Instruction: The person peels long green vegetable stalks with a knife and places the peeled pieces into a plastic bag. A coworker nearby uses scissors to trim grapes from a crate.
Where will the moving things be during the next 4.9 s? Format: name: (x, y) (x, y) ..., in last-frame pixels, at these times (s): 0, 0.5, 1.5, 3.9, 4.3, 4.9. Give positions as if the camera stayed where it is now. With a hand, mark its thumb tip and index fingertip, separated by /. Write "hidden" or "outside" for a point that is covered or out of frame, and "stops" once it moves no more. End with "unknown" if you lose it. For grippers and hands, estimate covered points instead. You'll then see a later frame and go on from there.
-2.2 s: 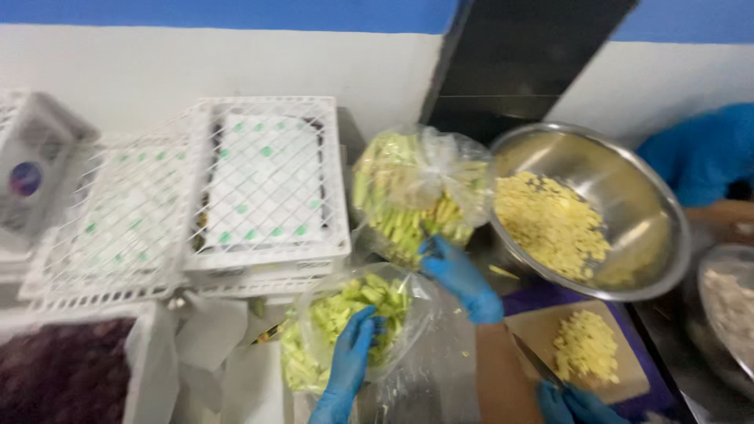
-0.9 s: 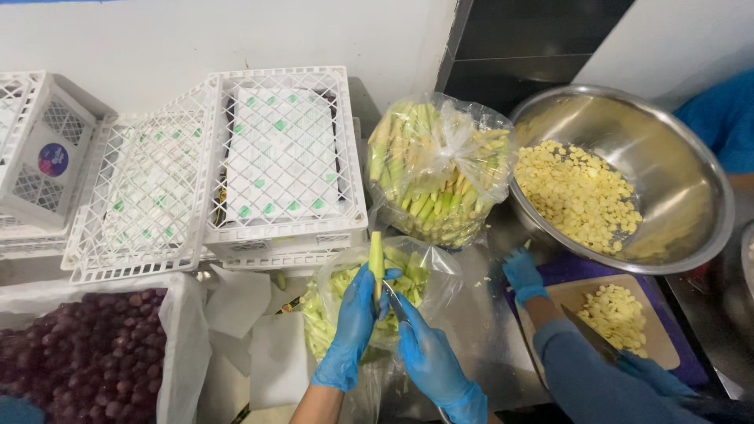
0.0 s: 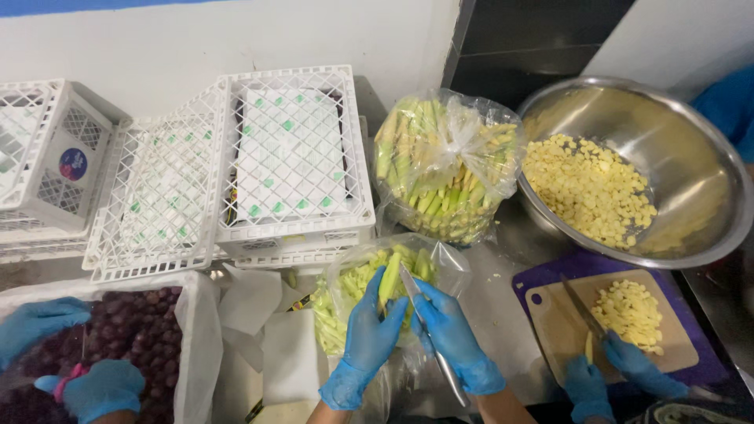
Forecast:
steel knife: (426, 327) (420, 323) hidden hidden hidden (432, 280)
baby corn stalk: (390, 281) (381, 273) (396, 270) hidden hidden (412, 288)
left hand: (400, 300)/(381, 269) (373, 278)/(381, 286) (392, 277)/(392, 286) unknown
right hand: (415, 297)/(403, 279) (411, 313)/(406, 312) (414, 274)/(416, 269) unknown

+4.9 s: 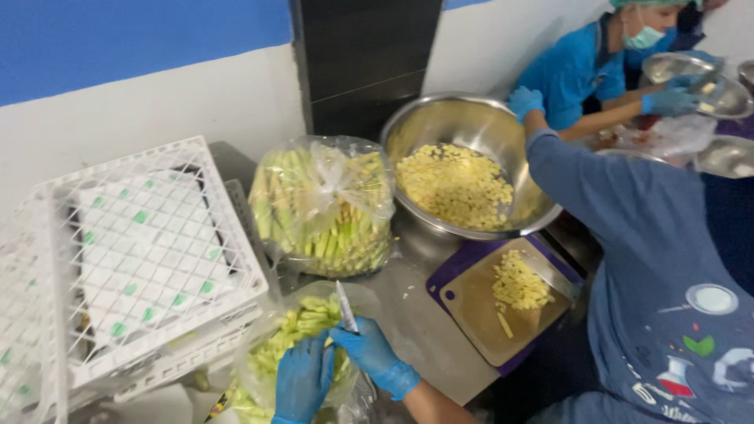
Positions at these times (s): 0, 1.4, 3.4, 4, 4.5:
steel knife: (350, 323) (404, 335) hidden (326, 361) (332, 369)
baby corn stalk: (329, 342) (374, 310) hidden (370, 329) (370, 329)
left hand: (327, 348)/(318, 333) (270, 355)/(275, 355) (305, 330)/(302, 319) (277, 337)/(302, 325) (284, 346)/(296, 329)
right hand: (329, 325)/(329, 331) (383, 328)/(387, 323) (298, 251)/(308, 250) (335, 376)/(337, 382) (342, 382)/(342, 389)

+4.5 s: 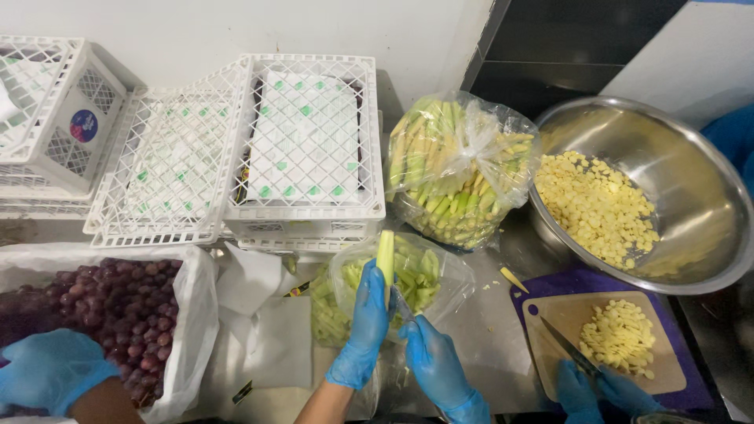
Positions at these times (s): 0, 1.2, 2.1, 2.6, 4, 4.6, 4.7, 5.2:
steel knife: (405, 311) (427, 305) (416, 296) (410, 292) (456, 291) (461, 293) (460, 290) (458, 308)
baby corn stalk: (385, 266) (402, 284) (400, 278) (381, 284) (419, 286) (424, 284) (419, 279) (411, 287)
left hand: (375, 270)/(388, 262) (393, 294)/(406, 298) (397, 288)/(388, 283) (395, 292)/(387, 280) (413, 287)/(397, 255) (379, 256)/(381, 252) (402, 268)/(399, 261) (366, 232)/(377, 237)
right hand: (410, 326)/(406, 332) (407, 299)/(408, 301) (422, 282)/(424, 270) (414, 298)/(412, 287) (428, 291)/(432, 280) (434, 293)/(435, 280) (430, 289)/(430, 277) (437, 294)/(434, 298)

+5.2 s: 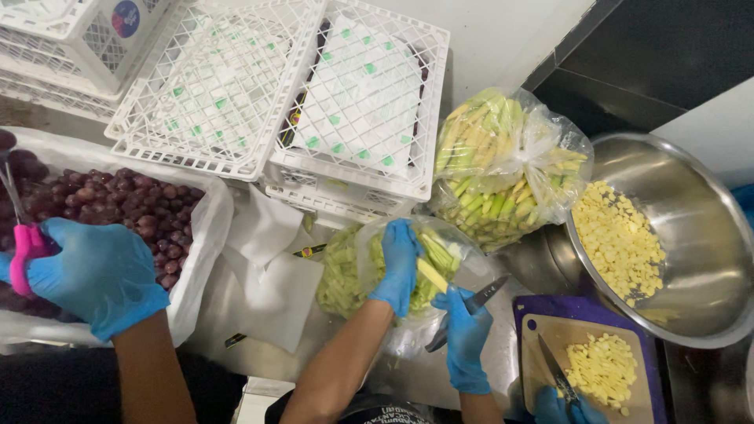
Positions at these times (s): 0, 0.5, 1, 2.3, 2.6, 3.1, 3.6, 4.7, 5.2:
steel knife: (471, 307) (498, 300) (473, 299) hidden hidden (511, 285) (434, 295) (454, 298) (449, 282)
baby corn stalk: (432, 276) (469, 268) (449, 275) (603, 393) stops
baby corn stalk: hidden hidden hidden hidden hidden (476, 260) (420, 248) (413, 264) (423, 262)
left hand: (400, 210)/(410, 218) (421, 245)/(416, 239) (408, 241)/(409, 250) (375, 293)/(376, 280) (365, 300)/(367, 287) (452, 285)/(463, 249) (410, 240)/(429, 239) (417, 283)/(408, 265) (414, 268)/(427, 270)
right hand: (454, 289)/(448, 292) (487, 276)/(481, 276) (456, 284)/(449, 285) (443, 188)/(447, 180) (426, 162)/(441, 169) (496, 265)/(486, 254) (435, 311)/(428, 308) (436, 285)/(441, 269) (431, 280)/(434, 266)

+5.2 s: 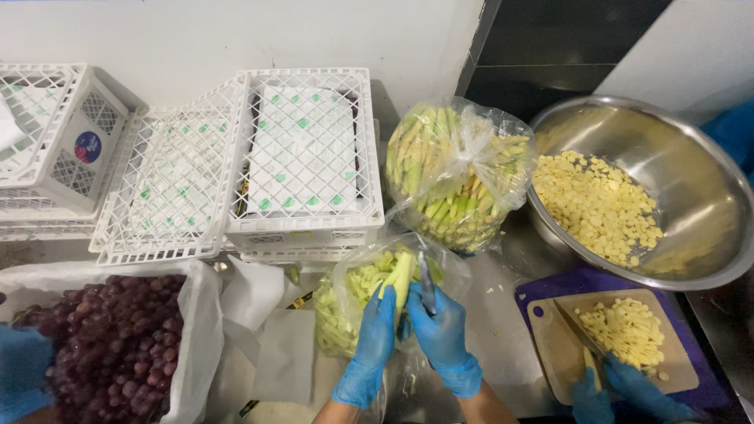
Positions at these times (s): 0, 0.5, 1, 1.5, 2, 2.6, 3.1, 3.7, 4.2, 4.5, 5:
steel knife: (428, 294) (429, 287) hidden hidden hidden (428, 324) (474, 292) (510, 336) (496, 316) (487, 304) (470, 282)
baby corn stalk: (399, 283) (404, 279) (392, 280) (391, 283) (395, 289) (395, 303) (429, 288) (533, 284) (580, 372) stops
baby corn stalk: hidden hidden hidden hidden hidden hidden hidden hidden hidden (418, 181) (440, 295)
left hand: (391, 291)/(407, 288) (395, 282)/(402, 272) (381, 272)/(398, 296) (404, 303)/(392, 304) (401, 300)/(392, 300) (384, 263)/(384, 249) (413, 293)/(403, 283) (358, 283)/(347, 269) (356, 315)/(345, 302) (363, 324)/(350, 308) (442, 305)/(429, 273)
right hand: (409, 298)/(410, 284) (412, 287)/(411, 280) (423, 265)/(427, 260) (417, 305)/(415, 291) (416, 318)/(413, 297) (408, 323)/(407, 321) (446, 289)/(444, 286) (539, 283)/(533, 289) (418, 207)/(418, 186) (410, 183)/(419, 157) (457, 295)/(448, 284)

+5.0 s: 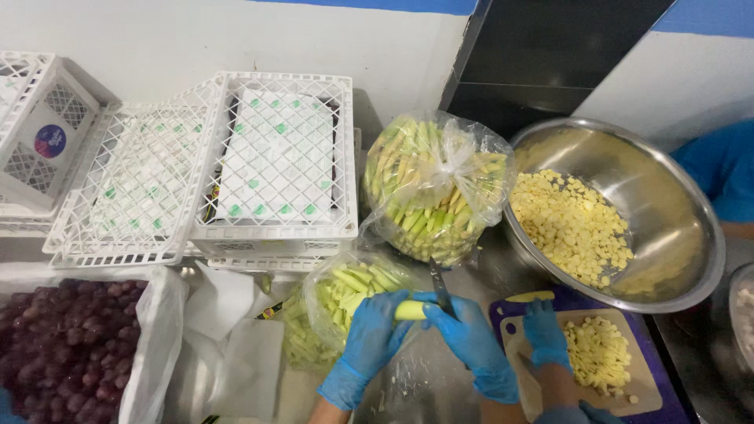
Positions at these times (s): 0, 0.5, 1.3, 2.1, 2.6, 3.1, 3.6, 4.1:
steel knife: (443, 297) (369, 331) (421, 300) hidden hidden (377, 312) (390, 315) (403, 317)
baby corn stalk: (411, 310) (349, 278) (372, 300) (376, 297) (363, 302) (356, 306) (363, 303) (368, 314)
left hand: (413, 321)/(401, 287) (336, 281)/(362, 290) (379, 313)/(369, 292) (367, 284)/(375, 298) (367, 303)/(369, 311) (371, 315)/(352, 294) (372, 308)/(360, 295) (343, 261)/(353, 261)
right hand: (429, 310)/(421, 298) (373, 352)/(370, 345) (409, 290)/(403, 281) (388, 301)/(392, 298) (410, 290)/(414, 283) (380, 322)/(381, 314) stops

